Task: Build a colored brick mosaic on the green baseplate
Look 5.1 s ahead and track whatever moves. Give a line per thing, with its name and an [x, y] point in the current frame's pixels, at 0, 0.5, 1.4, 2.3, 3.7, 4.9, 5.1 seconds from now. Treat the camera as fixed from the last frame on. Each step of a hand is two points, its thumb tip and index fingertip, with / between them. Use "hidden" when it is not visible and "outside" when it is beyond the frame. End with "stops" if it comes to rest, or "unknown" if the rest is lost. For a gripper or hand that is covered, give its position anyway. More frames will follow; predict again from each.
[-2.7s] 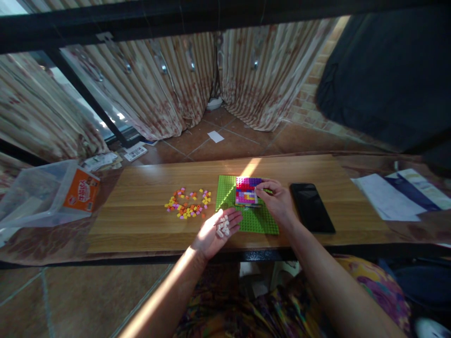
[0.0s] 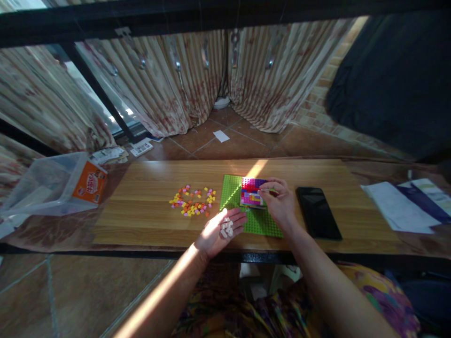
right hand: [261, 191]/[260, 190] [254, 203]/[250, 202] [235, 219]/[229, 217] [258, 195]/[248, 193] [235, 215]/[229, 213] [261, 194]/[258, 193] [254, 193]/[250, 193]

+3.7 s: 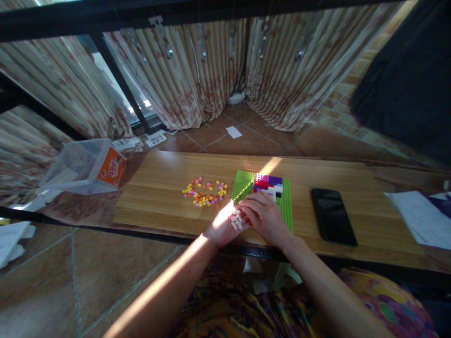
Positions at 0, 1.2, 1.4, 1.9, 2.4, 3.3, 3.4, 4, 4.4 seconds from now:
right hand: [246, 208]/[239, 206] [274, 190]/[271, 189] [266, 188]/[262, 189] [268, 187]/[265, 186] [267, 186]/[265, 187] [237, 217]/[232, 215] [237, 216]/[232, 216] [233, 214]/[232, 215] [252, 202]/[248, 202]

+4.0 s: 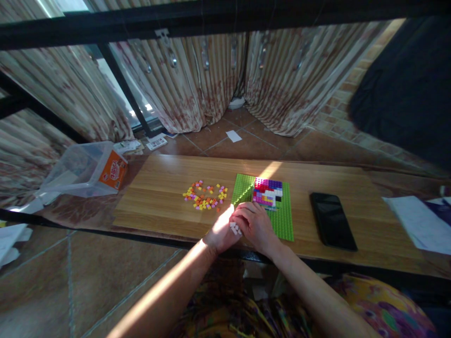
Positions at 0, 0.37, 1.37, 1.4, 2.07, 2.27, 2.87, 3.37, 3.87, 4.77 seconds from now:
left hand: [234, 208]/[242, 210] [235, 206]/[250, 209] [234, 206]/[251, 209] [234, 206]/[251, 209] [234, 208]/[251, 208] stops
right hand: [233, 218]/[233, 219] [253, 206]/[249, 206] [269, 190]/[264, 187] [270, 189]/[265, 186] [265, 188]/[263, 185] [266, 188]/[264, 185] [238, 233]/[238, 232] [262, 206]/[255, 202] [263, 191]/[259, 191] [263, 194]/[260, 191]

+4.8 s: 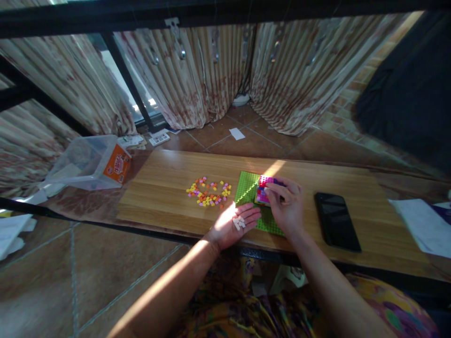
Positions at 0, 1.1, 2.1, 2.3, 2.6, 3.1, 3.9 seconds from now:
right hand: [267, 192]/[264, 189] [264, 200]/[258, 199] [265, 191]/[259, 190] [265, 193]/[259, 190] [265, 193]/[258, 190] [258, 204]/[253, 200] [246, 221]/[242, 220]

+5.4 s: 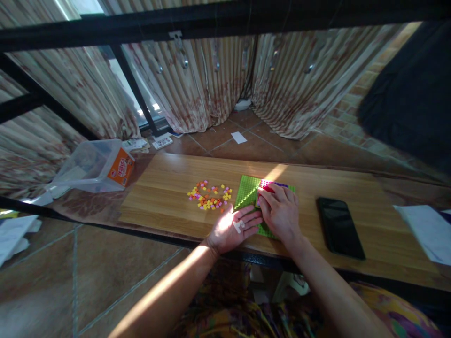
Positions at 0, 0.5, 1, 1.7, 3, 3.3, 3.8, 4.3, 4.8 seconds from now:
small white brick: hidden hidden hidden hidden [250, 219] [250, 219] [250, 218] [249, 219] [268, 196]
left hand: [231, 204]/[253, 207] [233, 204]/[251, 206] [239, 209]/[249, 207] [251, 215]/[250, 219] [250, 218]/[251, 221] [250, 218]/[252, 221] [249, 216]/[252, 219] [248, 215]/[246, 222] [247, 213]/[253, 218]
right hand: [261, 199]/[258, 191] [237, 234]/[235, 229] [248, 221]/[240, 215] [253, 218]/[250, 218] [262, 195]/[259, 196] [262, 197]/[257, 197] [266, 195]/[260, 193] [252, 223]/[246, 218] [271, 199]/[266, 197]

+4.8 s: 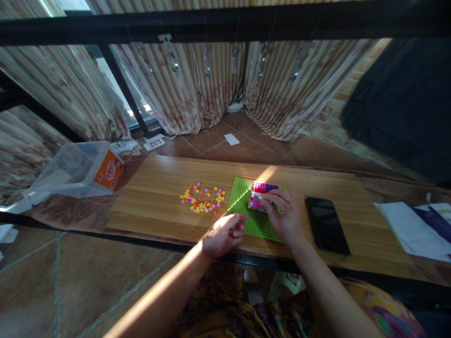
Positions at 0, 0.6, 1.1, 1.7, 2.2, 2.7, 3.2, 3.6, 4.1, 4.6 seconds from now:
small white brick: hidden hidden hidden hidden hidden hidden hidden [249, 213] [262, 200] [259, 196]
left hand: [240, 215]/[247, 220] [239, 216]/[246, 220] [238, 216]/[247, 220] [229, 208]/[244, 210] [227, 208]/[245, 208] [227, 208]/[245, 208] [229, 210]/[244, 210] [229, 208]/[247, 210] stops
right hand: [264, 201]/[259, 198] [257, 197]/[255, 197] [258, 199]/[254, 197] [249, 216]/[244, 212] [234, 229]/[235, 228] [235, 227]/[234, 227] [231, 228]/[228, 227] [250, 216]/[249, 215] [266, 202]/[262, 199] [261, 198]/[259, 198]

